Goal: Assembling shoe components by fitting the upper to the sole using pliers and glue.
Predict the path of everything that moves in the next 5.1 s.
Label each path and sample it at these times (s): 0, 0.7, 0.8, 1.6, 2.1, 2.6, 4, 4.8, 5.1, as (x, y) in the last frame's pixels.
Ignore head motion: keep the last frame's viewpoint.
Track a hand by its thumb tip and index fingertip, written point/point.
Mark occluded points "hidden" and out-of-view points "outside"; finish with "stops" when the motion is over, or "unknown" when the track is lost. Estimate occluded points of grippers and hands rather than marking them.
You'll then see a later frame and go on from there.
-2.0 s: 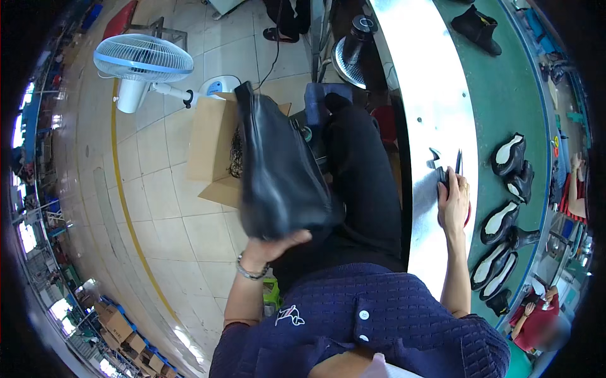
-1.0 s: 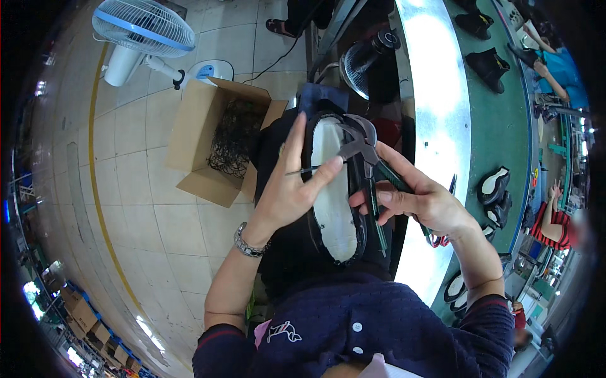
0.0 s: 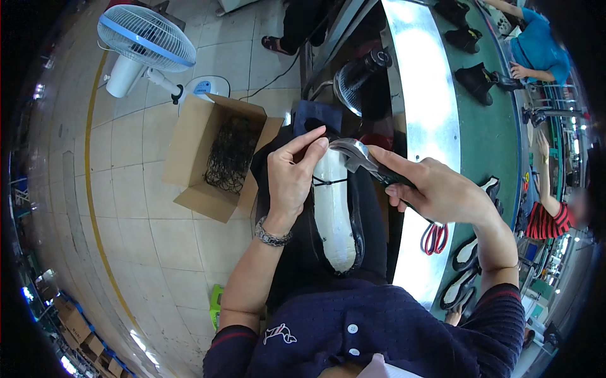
black ankle boot with white insole: (335, 203) (332, 201) (334, 200) (332, 201) (336, 203) (335, 202) (378, 121) (382, 142) (379, 134)
green-handled lasting pliers: (371, 165) (351, 135) (357, 134) (426, 181) (426, 181) (426, 181) (442, 169) (421, 159) (461, 123)
red-handled scissors: (436, 232) (436, 232) (436, 232) (437, 225) (384, 241) (364, 238) (444, 223) stops
thin black tie strap: (328, 181) (325, 177) (327, 177) (314, 174) (325, 174) (312, 183) hidden hidden hidden
left hand: (324, 141)/(323, 129) (315, 146)/(314, 127) (318, 149)/(317, 128) (311, 173)/(311, 165) (313, 173)/(312, 171) (308, 186)/(308, 180) (381, 102)/(374, 92) (377, 161)/(386, 121) (380, 153)/(384, 118)
right hand: (393, 187)/(373, 143) (368, 167)/(348, 115) (363, 166)/(345, 116) (431, 241)/(441, 237) (416, 287)/(373, 265) (366, 251)/(363, 268) (432, 167)/(434, 154) (415, 173)/(417, 138) (442, 131)/(446, 96)

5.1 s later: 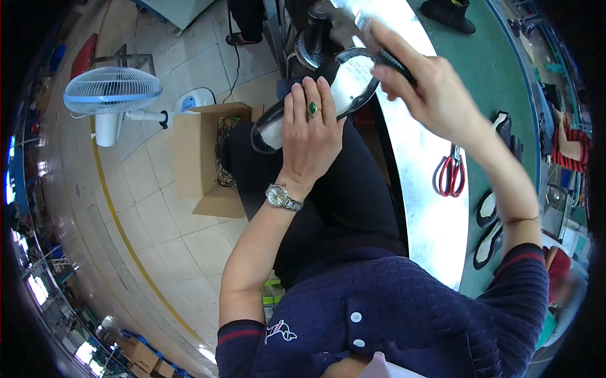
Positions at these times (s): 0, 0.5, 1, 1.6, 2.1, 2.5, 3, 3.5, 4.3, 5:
black ankle boot with white insole: (327, 97) (318, 100) (313, 104) (313, 105) (321, 101) (317, 97) (312, 99) (304, 107) (270, 172) (292, 172)
green-handled lasting pliers: (377, 49) (367, 59) (352, 85) (352, 120) (344, 66) (336, 81) (311, 90) (296, 102) (330, 178) (302, 200)
left hand: (339, 116)/(322, 79) (336, 114)/(320, 81) (333, 111)/(319, 81) (298, 96)/(283, 69) (316, 122)/(301, 88) (315, 119)/(308, 93) (321, 123)/(312, 104) (295, 140)/(272, 103) (245, 181)/(244, 180) (253, 181)/(274, 152)
right hand: (380, 69)/(363, 27) (372, 73)/(358, 38) (366, 92)/(340, 57) (346, 128)/(335, 110) (360, 99)/(334, 53) (352, 96)/(333, 58) (334, 102)/(313, 54) (322, 114)/(287, 69) (345, 188)/(326, 149) (343, 205)/(294, 184)

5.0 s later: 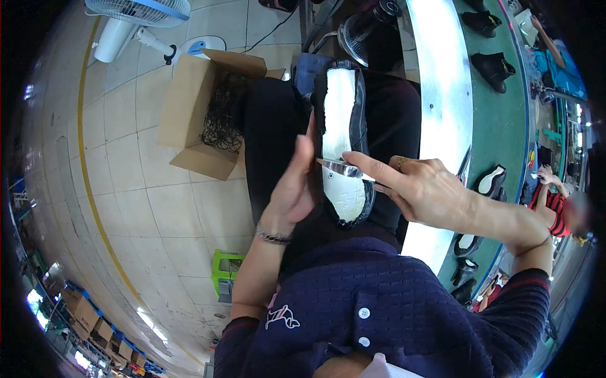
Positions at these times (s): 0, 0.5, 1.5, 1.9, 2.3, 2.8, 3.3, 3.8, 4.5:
black ankle boot with white insole: (342, 142) (343, 151) (340, 150) (346, 146) (344, 142) (342, 144) (340, 143) (337, 138) (353, 116)
green-handled lasting pliers: (360, 174) (345, 97) (368, 144) (367, 187) (332, 186) (335, 178) (332, 222) (337, 165) (456, 126)
left hand: (302, 137)/(319, 115) (340, 134)/(321, 101) (323, 157)/(317, 117) (316, 162)/(323, 128) (337, 174)/(336, 150) (317, 178)/(327, 151) (349, 211)/(306, 144) (337, 211)/(311, 137) (356, 195)/(314, 94)
right hand: (387, 191)/(352, 154) (366, 111)/(328, 76) (401, 165)/(357, 132) (406, 171)/(342, 194) (386, 172)/(317, 158) (387, 169)/(318, 154) (373, 207)/(319, 205) (374, 166)/(325, 147) (465, 126)/(430, 122)

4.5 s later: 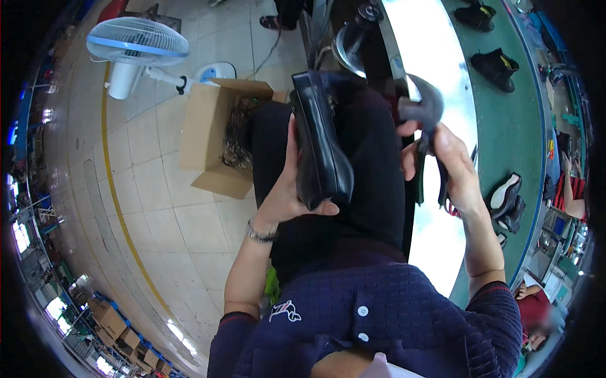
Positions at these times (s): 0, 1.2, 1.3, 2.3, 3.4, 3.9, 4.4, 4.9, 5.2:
black ankle boot with white insole: (320, 140) (338, 207) (342, 210) (507, 142) (513, 161) stops
black ankle boot with white insole: (495, 69) (495, 69) (495, 69) (495, 69) (517, 88) (403, 132) (335, 141) (293, 167) (317, 158)
green-handled lasting pliers: (426, 132) (421, 176) (433, 160) (482, 151) (482, 151) (482, 151) (482, 151) (444, 126) (402, 122)
thin black tie strap: hidden hidden hidden hidden hidden hidden hidden (284, 147) (311, 134)
left hand: (339, 214)/(294, 120) (299, 148)/(347, 170) (302, 150)/(347, 179) (341, 103)/(369, 111) (461, 182)/(482, 151) (377, 178)/(378, 88) (341, 198)/(309, 120) (282, 151)/(288, 144) (315, 141)/(307, 123)
right hand: (438, 130)/(402, 132) (409, 188)/(413, 192) (431, 168)/(435, 162) (511, 160)/(518, 155) (543, 84)/(535, 82) (449, 62)/(432, 76) (413, 110)/(413, 94) (442, 136)/(441, 124) (410, 151)/(395, 113)

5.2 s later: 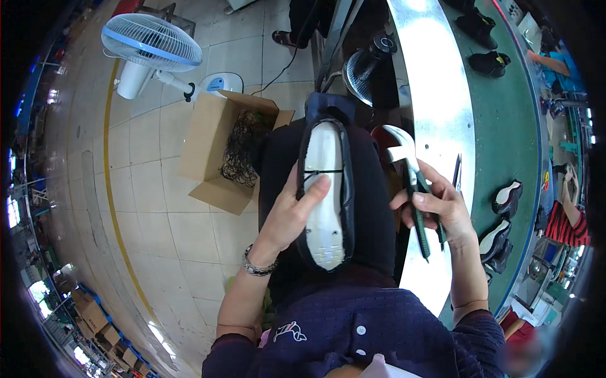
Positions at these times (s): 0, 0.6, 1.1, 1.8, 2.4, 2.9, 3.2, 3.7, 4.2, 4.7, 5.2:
black ankle boot with white insole: (325, 194) (333, 194) (332, 193) (329, 191) (330, 192) (328, 192) (326, 192) (323, 185) (321, 181) (361, 129) (357, 108)
green-handled lasting pliers: (412, 180) (361, 166) (377, 133) (354, 112) (435, 134) (432, 146) (432, 146) (432, 146) (432, 146) (432, 146) (448, 142)
red-handled scissors: (456, 180) (456, 180) (456, 180) (456, 180) (456, 180) (455, 210) (392, 243) (357, 238) (448, 208) (447, 217) (447, 217)
thin black tie strap: (323, 171) (332, 173) (329, 174) (323, 167) (325, 163) (314, 163) (323, 161) (305, 170) hidden hidden hidden
left hand: (327, 180)/(319, 158) (315, 139)/(316, 122) (310, 153)/(322, 131) (303, 142)/(304, 132) (306, 135)/(331, 116) (295, 151)/(267, 105) (313, 161)/(307, 148) (297, 171)/(293, 169) (200, 170)/(191, 160) (394, 147)/(387, 111) (378, 89)/(364, 86)
right hand: (413, 198)/(402, 158) (369, 189)/(363, 142) (398, 173)/(388, 102) (363, 152)/(345, 94) (424, 148)/(441, 130) (443, 221)/(447, 213) (417, 272)/(375, 250) (357, 240)/(357, 264) (437, 216)/(443, 209) (441, 174)/(452, 168) (443, 135)/(444, 122)

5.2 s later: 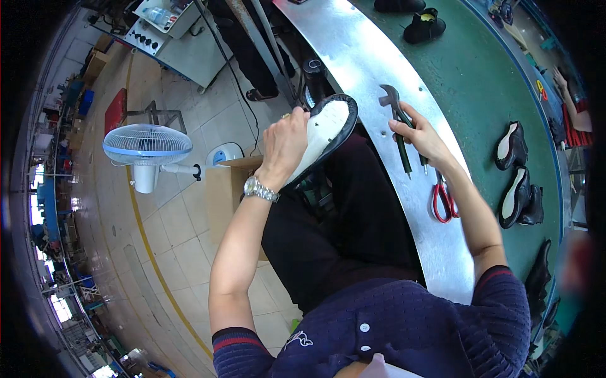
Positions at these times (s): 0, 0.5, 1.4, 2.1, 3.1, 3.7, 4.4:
black ankle boot with white insole: (315, 137) (311, 149) (317, 153) (321, 150) (328, 152) (325, 146) (323, 143)
green-handled lasting pliers: (401, 123) (353, 137) (340, 129) (332, 120) (334, 168) (310, 122) (293, 153)
left hand: (309, 117)/(299, 120) (328, 169)/(296, 123) (331, 162)/(314, 136) (332, 159)/(313, 133) (318, 177)/(296, 143) (309, 172)/(298, 145) (312, 171)/(294, 150)
right hand: (394, 119)/(395, 105) (350, 152)/(333, 125) (347, 131)/(329, 104) (344, 135)/(323, 102) (345, 177)/(333, 152) (338, 139)/(309, 103) (327, 156)/(300, 123)

